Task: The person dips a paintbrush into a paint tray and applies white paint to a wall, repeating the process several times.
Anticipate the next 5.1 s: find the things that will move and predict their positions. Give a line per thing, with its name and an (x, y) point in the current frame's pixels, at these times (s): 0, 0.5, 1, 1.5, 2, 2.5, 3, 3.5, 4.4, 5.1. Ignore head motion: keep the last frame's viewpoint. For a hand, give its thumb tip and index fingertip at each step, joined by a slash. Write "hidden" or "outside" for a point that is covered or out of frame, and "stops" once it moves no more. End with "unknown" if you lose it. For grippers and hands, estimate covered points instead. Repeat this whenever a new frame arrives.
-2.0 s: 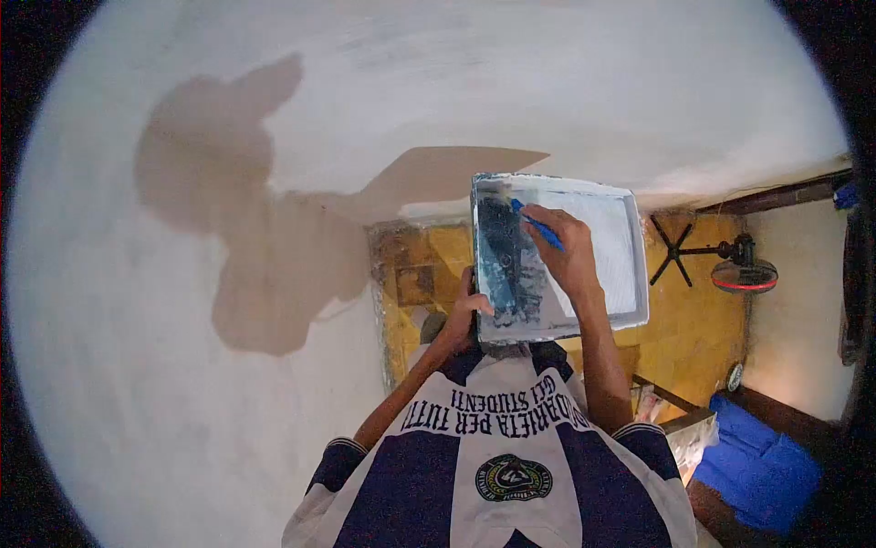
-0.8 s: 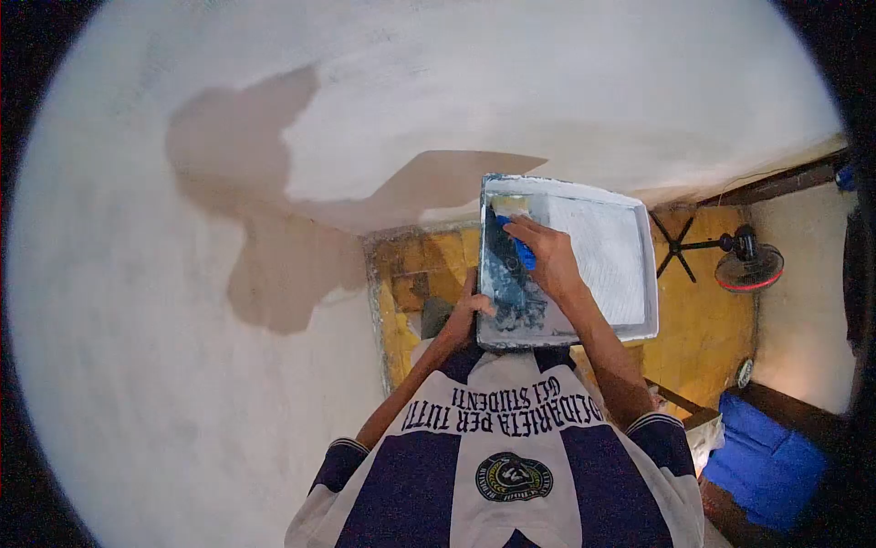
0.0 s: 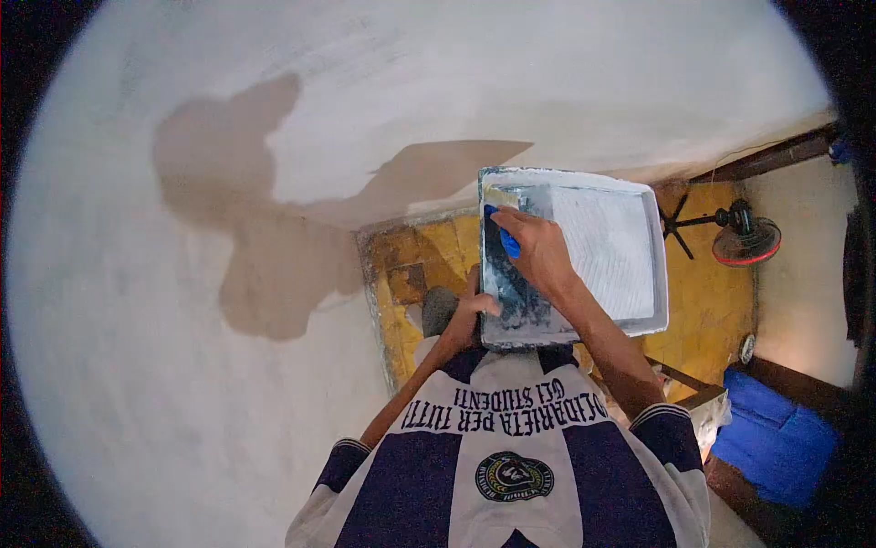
blue-handled paintbrush: (501, 225) (510, 217) (519, 224) (512, 242) (540, 215) (533, 208) (533, 231) (505, 247) (535, 192) (525, 208)
right hand: (511, 244)/(496, 217) (532, 240)/(512, 216) (535, 249)/(515, 222) (527, 258)/(513, 240) (539, 214)/(539, 210) (536, 219)/(535, 206) (534, 239)/(531, 230) (520, 259)/(508, 245) (545, 205)/(538, 195) (536, 221)/(529, 209)

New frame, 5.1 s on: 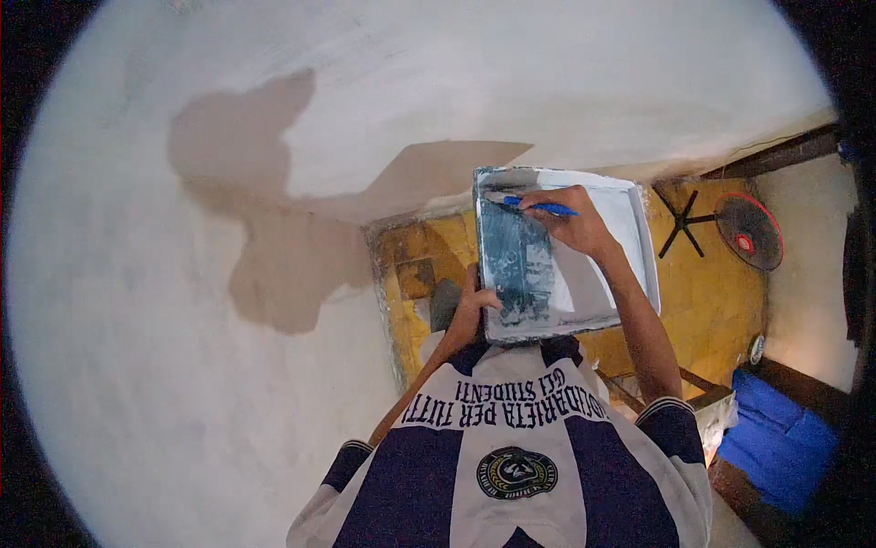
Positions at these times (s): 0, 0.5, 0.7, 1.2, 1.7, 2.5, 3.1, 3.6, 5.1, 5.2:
blue-handled paintbrush: (521, 203) (519, 223) (525, 212) (517, 224) (506, 232) (514, 196) (538, 200) (531, 218) (565, 234) (561, 235)
left hand: (494, 293)/(485, 262) (492, 298)/(482, 271) (489, 298)/(480, 271) (492, 288)/(489, 261) (485, 286)/(488, 270) (486, 289)/(479, 259) (489, 289)/(492, 270) (487, 286)/(492, 271) (480, 302)/(486, 289) (479, 303)/(485, 292)
right hand: (532, 215)/(525, 204) (526, 231)/(519, 221) (537, 222)/(528, 212) (532, 239)/(518, 225) (525, 249)/(511, 231) (522, 205)/(518, 196) (534, 207)/(538, 202) (527, 219)/(529, 213) (563, 240)/(562, 226) (560, 240)/(560, 227)

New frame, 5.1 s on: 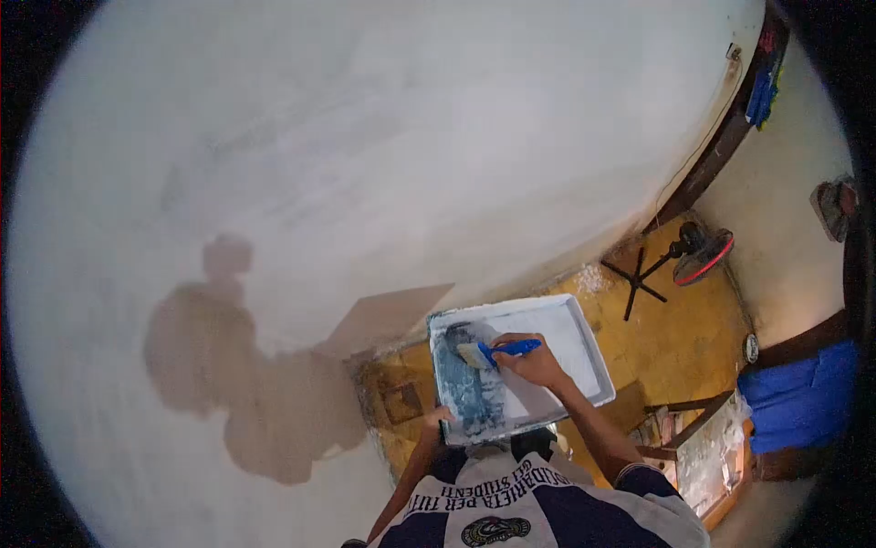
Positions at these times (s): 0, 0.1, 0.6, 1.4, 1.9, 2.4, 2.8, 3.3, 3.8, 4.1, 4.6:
white paint tray: (516, 369) (517, 367) (510, 351) (498, 355) stops
blue-handled paintbrush: (495, 352) (494, 353) (496, 328) (637, 181) (502, 243) (590, 200) (426, 280) (603, 196) (453, 255) (430, 269) (618, 180)
left hand: (451, 414)/(455, 404) (450, 415)/(454, 406) (451, 418)/(454, 414) (451, 419)/(455, 416) (446, 419)/(450, 417) (444, 418)/(449, 421) (449, 428)/(454, 424) (447, 421)/(448, 420) stops
right hand: (494, 358)/(493, 346) (494, 357)/(493, 347) (493, 337)/(489, 320) (635, 184)/(639, 168) (502, 248)/(501, 232) (586, 202)/(592, 183) (437, 286)/(425, 270) (602, 199)/(607, 179) (450, 264)/(448, 245) (438, 274)/(433, 255) (617, 182)/(620, 167)

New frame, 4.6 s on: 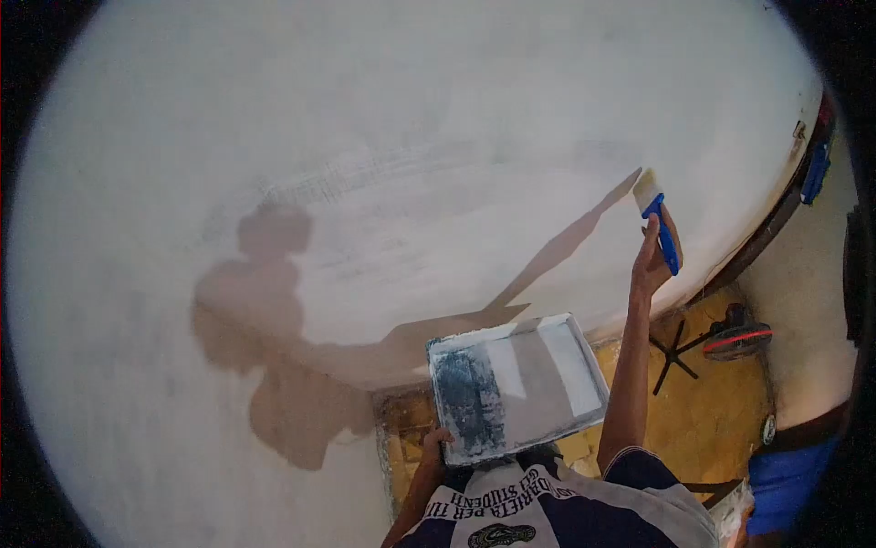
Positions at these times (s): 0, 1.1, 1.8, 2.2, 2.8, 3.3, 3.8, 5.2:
blue-handled paintbrush: (656, 216) (632, 201) (511, 194) (590, 176) (600, 181) (522, 202) (640, 181) (656, 160)
right hand: (654, 217)/(660, 205) (631, 205)/(632, 191) (503, 209)/(499, 187) (588, 177)/(586, 162) (601, 178)/(610, 157) (518, 219)/(522, 185) (637, 186)/(643, 166) (651, 161)/(659, 147)

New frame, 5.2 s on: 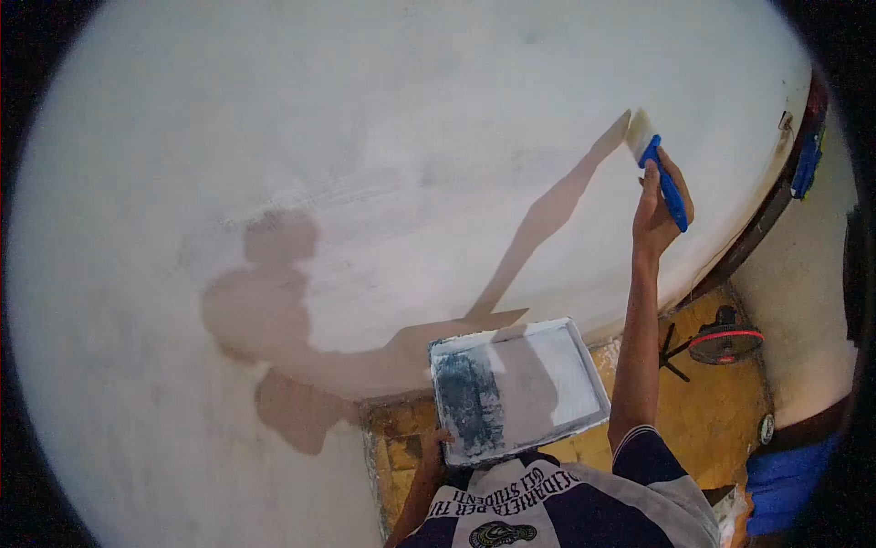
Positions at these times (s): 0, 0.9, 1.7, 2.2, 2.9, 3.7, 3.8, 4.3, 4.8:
blue-handled paintbrush: (656, 162) (523, 144) (512, 138) (618, 151) (659, 169) (468, 156) (428, 173) (676, 131) (478, 105)
right hand: (651, 163)/(658, 151) (523, 154)/(516, 139) (503, 153)/(503, 133) (622, 150)/(620, 141) (659, 169)/(672, 148) (464, 182)/(450, 164) (425, 197)/(411, 182) (677, 131)/(674, 118) (470, 113)/(456, 99)

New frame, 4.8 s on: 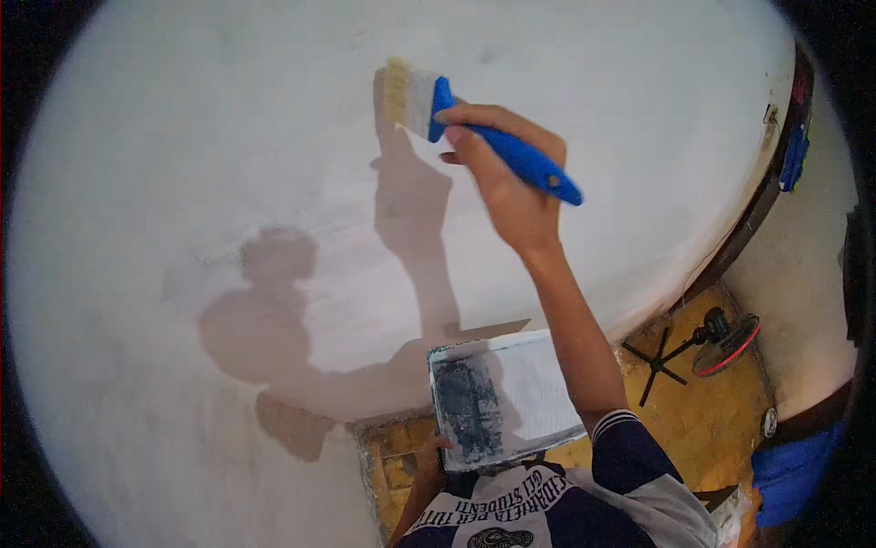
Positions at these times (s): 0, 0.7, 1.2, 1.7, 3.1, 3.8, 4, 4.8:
blue-handled paintbrush: (465, 123) (551, 148) (593, 368) (602, 382) (467, 383) (469, 416) (468, 409) (462, 396)
left hand: (449, 445)/(458, 428) (449, 442)/(452, 433) (449, 446)/(449, 444) (452, 446)/(451, 447) (472, 451)/(452, 425) (466, 453)/(453, 426) (463, 452)/(452, 422) (465, 444)/(453, 420)
right hand: (458, 131)/(446, 117) (546, 162)/(539, 149) (594, 360)/(591, 356) (609, 375)/(604, 367) (472, 391)/(467, 380) (479, 424)/(471, 411) (477, 417)/(472, 406) (462, 397)/(466, 392)

